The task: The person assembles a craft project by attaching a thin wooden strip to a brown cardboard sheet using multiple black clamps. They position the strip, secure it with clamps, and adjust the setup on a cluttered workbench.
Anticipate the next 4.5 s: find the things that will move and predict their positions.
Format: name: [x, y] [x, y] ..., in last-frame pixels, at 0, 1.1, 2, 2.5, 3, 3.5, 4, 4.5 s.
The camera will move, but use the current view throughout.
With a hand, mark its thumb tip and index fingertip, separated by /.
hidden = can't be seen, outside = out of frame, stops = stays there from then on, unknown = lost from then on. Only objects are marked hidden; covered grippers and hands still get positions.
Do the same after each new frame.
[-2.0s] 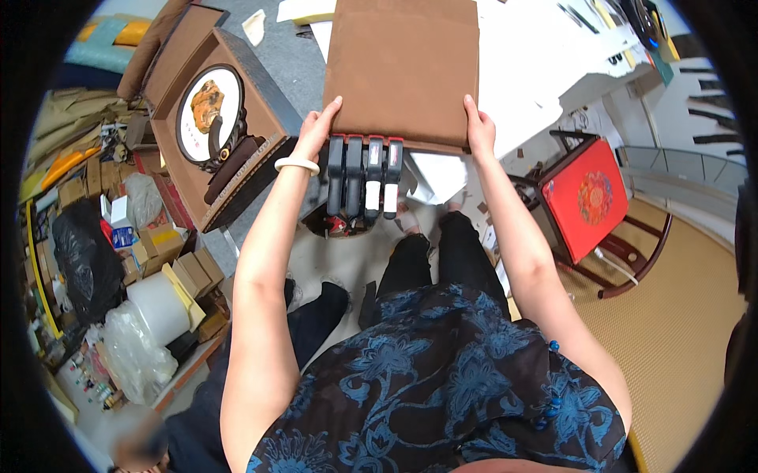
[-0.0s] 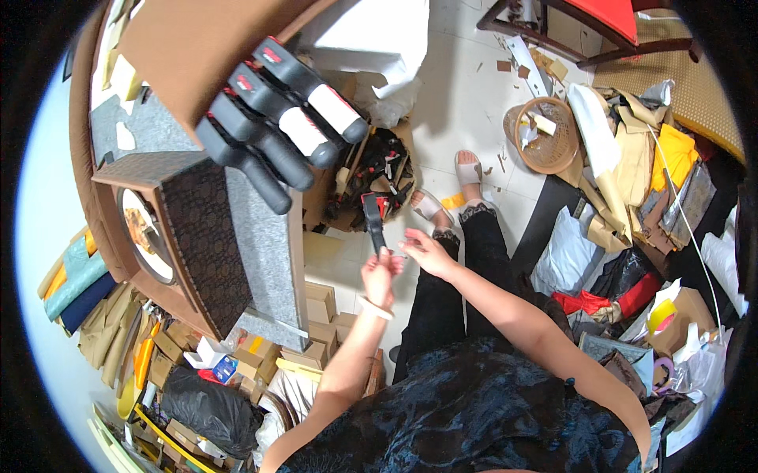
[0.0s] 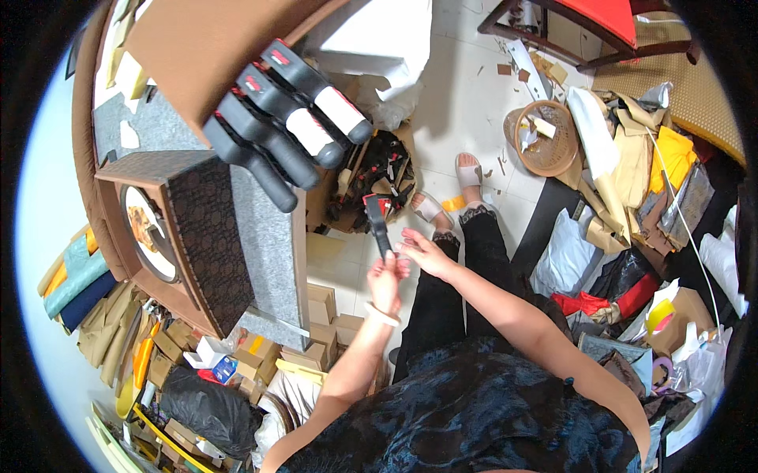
brown cardboard sheet: [213, 50] [250, 16] [235, 11] [233, 4] [218, 59] [236, 19] stops
large black spring clamp: [379, 225] [344, 61] [317, 52] [320, 61] [354, 75] stops
left hand: [391, 251]/[398, 255] [196, 93]/[211, 95] [166, 83]/[192, 83] [166, 86]/[190, 86] [177, 94]/[196, 90] [323, 253]/[320, 246] [387, 226]/[366, 224] [384, 193]/[381, 183]
right hand: [399, 248]/[403, 230] [331, 64]/[366, 88] [299, 52]/[347, 83] [334, 62]/[346, 84] [432, 168]/[437, 171] [406, 201]/[409, 204] [420, 233]/[421, 233] [413, 237]/[414, 239]

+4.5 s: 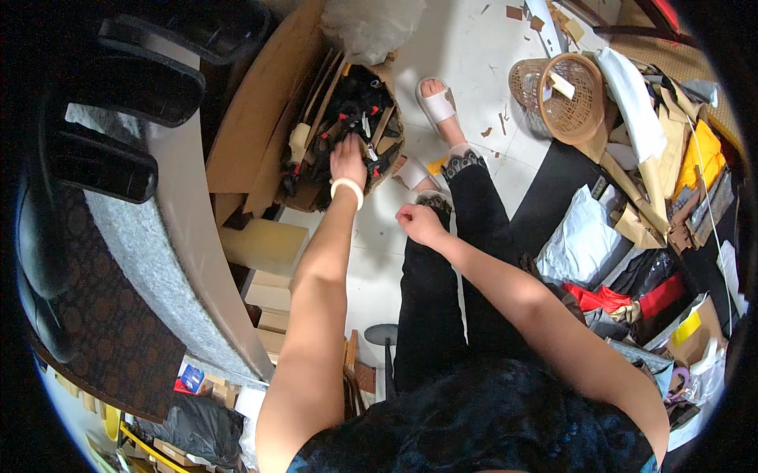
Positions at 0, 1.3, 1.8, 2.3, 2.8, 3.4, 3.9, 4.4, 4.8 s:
long thin wooden strip: hidden hidden hidden hidden hidden hidden [380, 120] [348, 158] [484, 413]
left hand: [356, 155]/[352, 141] [351, 166]/[349, 169] [555, 316]/[569, 278] unknown
right hand: [399, 216]/[399, 217] [386, 184]/[394, 176] unknown

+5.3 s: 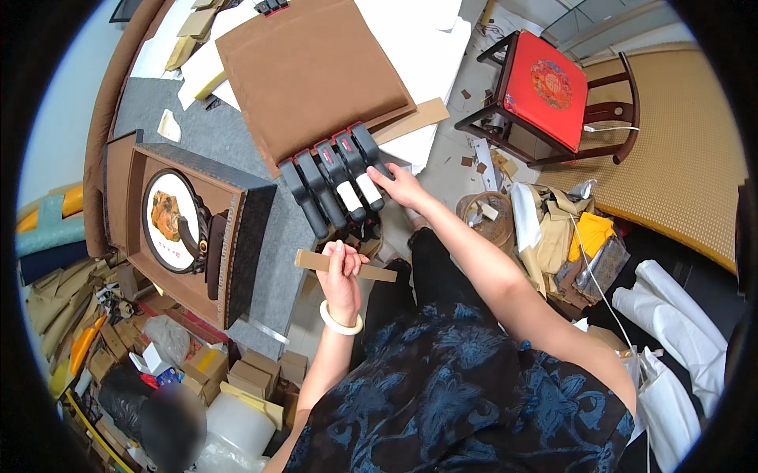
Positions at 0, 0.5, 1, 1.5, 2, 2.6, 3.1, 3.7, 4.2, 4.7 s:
black spring clamp with white label: [340, 181] [340, 181] [340, 181] [340, 181] [340, 181] [340, 181] [340, 181] [337, 181] [381, 197] [384, 34]
black spring clamp with white label: [359, 171] [359, 171] [359, 171] [359, 171] [359, 171] [360, 169] [431, 79] outside stops
large black spring clamp: [368, 149] [445, 54] [416, 1] stops
short wide wooden strip: [411, 122] [411, 122] [415, 117] outside stops
long thin wooden strip: [346, 266] [377, 234] [389, 216] [390, 204] [432, 32] outside stops
left hand: [338, 242]/[350, 253] [368, 228]/[375, 238] [374, 217]/[382, 226] [346, 206]/[374, 212] [285, 143]/[262, 142] [276, 117]/[279, 122] [272, 119]/[273, 125] [275, 117]/[275, 123] [275, 118]/[276, 123] [273, 124]/[270, 132]
right hand: [368, 173]/[382, 172] [436, 96]/[463, 82] [446, 108]/[450, 110] [457, 46]/[460, 47] [441, 111]/[446, 107] [360, 194]/[367, 180] [434, 132]/[453, 88] [334, 203]/[349, 187] [382, 212]/[395, 200] [381, 49]/[397, 33]

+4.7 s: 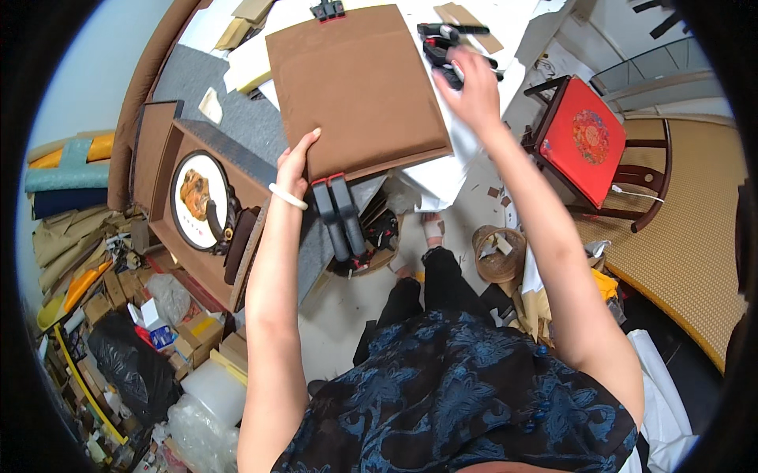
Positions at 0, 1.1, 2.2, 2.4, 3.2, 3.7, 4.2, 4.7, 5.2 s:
large black spring clamp: [330, 220] [330, 220] [500, 81] [506, 21] [513, 35] hidden hidden hidden hidden
large black spring clamp: [348, 215] [432, 132] [433, 18] [433, 18] hidden hidden hidden hidden hidden
black spring clamp with white label: [444, 61] [456, 52] stops
long thin wooden strip: [480, 48] [480, 48] [480, 48] [480, 48] [545, 74] [386, 169] [384, 165] stops
left hand: [319, 130]/[315, 134] [322, 130]/[318, 132] [325, 128]/[320, 131] [330, 129]/[324, 132] [325, 131]/[324, 135] [325, 125]/[327, 126] [325, 124]/[329, 126] [339, 173]/[314, 147] [343, 179]/[319, 162]
right hand: [438, 83]/[458, 70] [432, 164]/[447, 141] [482, 119]/[506, 104] [501, 38]/[526, 41] [592, 103]/[590, 102] [436, 149]/[430, 152] [438, 142]/[430, 148] stops

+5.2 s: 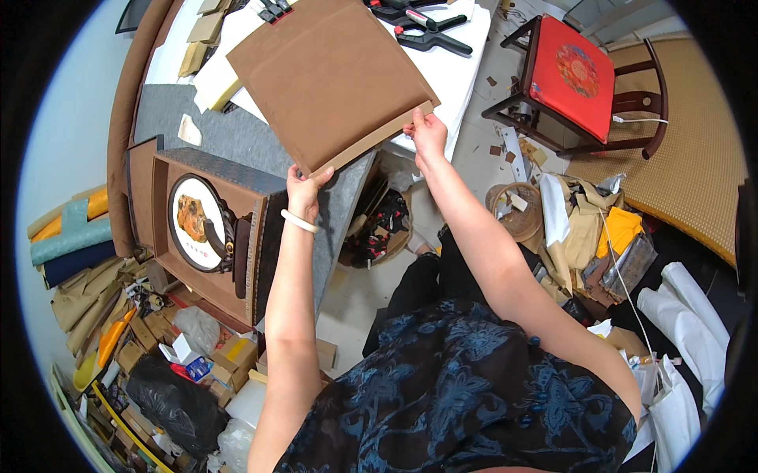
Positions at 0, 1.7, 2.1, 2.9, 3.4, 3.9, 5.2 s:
brown cardboard sheet: [332, 85] [333, 84] [332, 86] [332, 84] [332, 85] [332, 87] [321, 135]
long thin wooden strip: [371, 140] [375, 140] [378, 145] [373, 140] [373, 139] [372, 141] [353, 149]
left hand: [331, 169]/[304, 158] [326, 165]/[310, 156] [328, 172]/[309, 156] [327, 165]/[311, 155] [327, 165]/[314, 157] [344, 158]/[339, 149] [367, 135]/[370, 130]
right hand: [417, 108]/[411, 116] [404, 118]/[401, 125] [412, 126]/[409, 133] [405, 115]/[400, 121] [402, 113]/[397, 118] stops

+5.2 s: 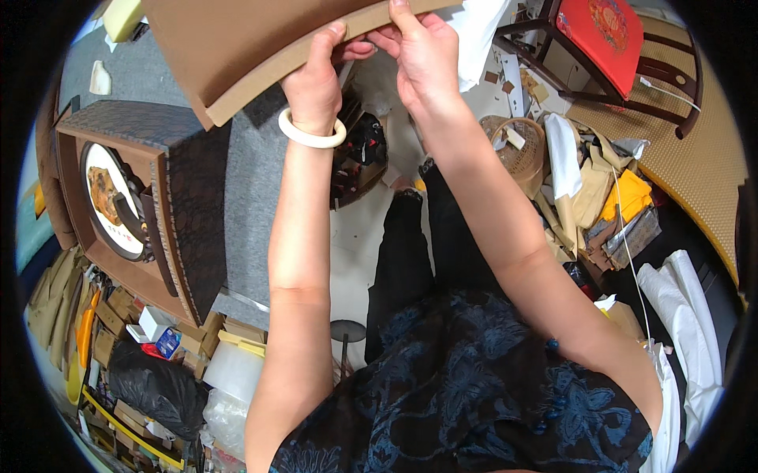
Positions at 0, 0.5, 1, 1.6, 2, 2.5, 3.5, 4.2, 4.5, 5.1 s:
brown cardboard sheet: [255, 35] [231, 46] outside outside outside outside outside outside [291, 7] [229, 56]
long thin wooden strip: [310, 50] [268, 66] [333, 39] [320, 33] [322, 30] [328, 35] [335, 41] [323, 51] [323, 47] [284, 62]
small black spring clamp: hidden hidden [368, 152] [463, 71] [436, 22] [455, 32] [476, 35] stops
left hand: [336, 27]/[343, 21] [300, 31]/[322, 24] [309, 40]/[327, 37] [293, 31]/[311, 30] [295, 27]/[311, 27] [311, 26]/[328, 28] [281, 75]/[277, 58] [240, 104]/[210, 77] [240, 100]/[212, 82] [219, 110]/[216, 100]
right hand: outside/[382, 6] [388, 156]/[385, 150] [369, 163]/[373, 151] [456, 74]/[463, 76] [429, 26]/[442, 39] [478, 2]/[463, 23] [385, 3]/[371, 12] [389, 4]/[375, 17] [387, 8]/[372, 25] [368, 146]/[367, 135]

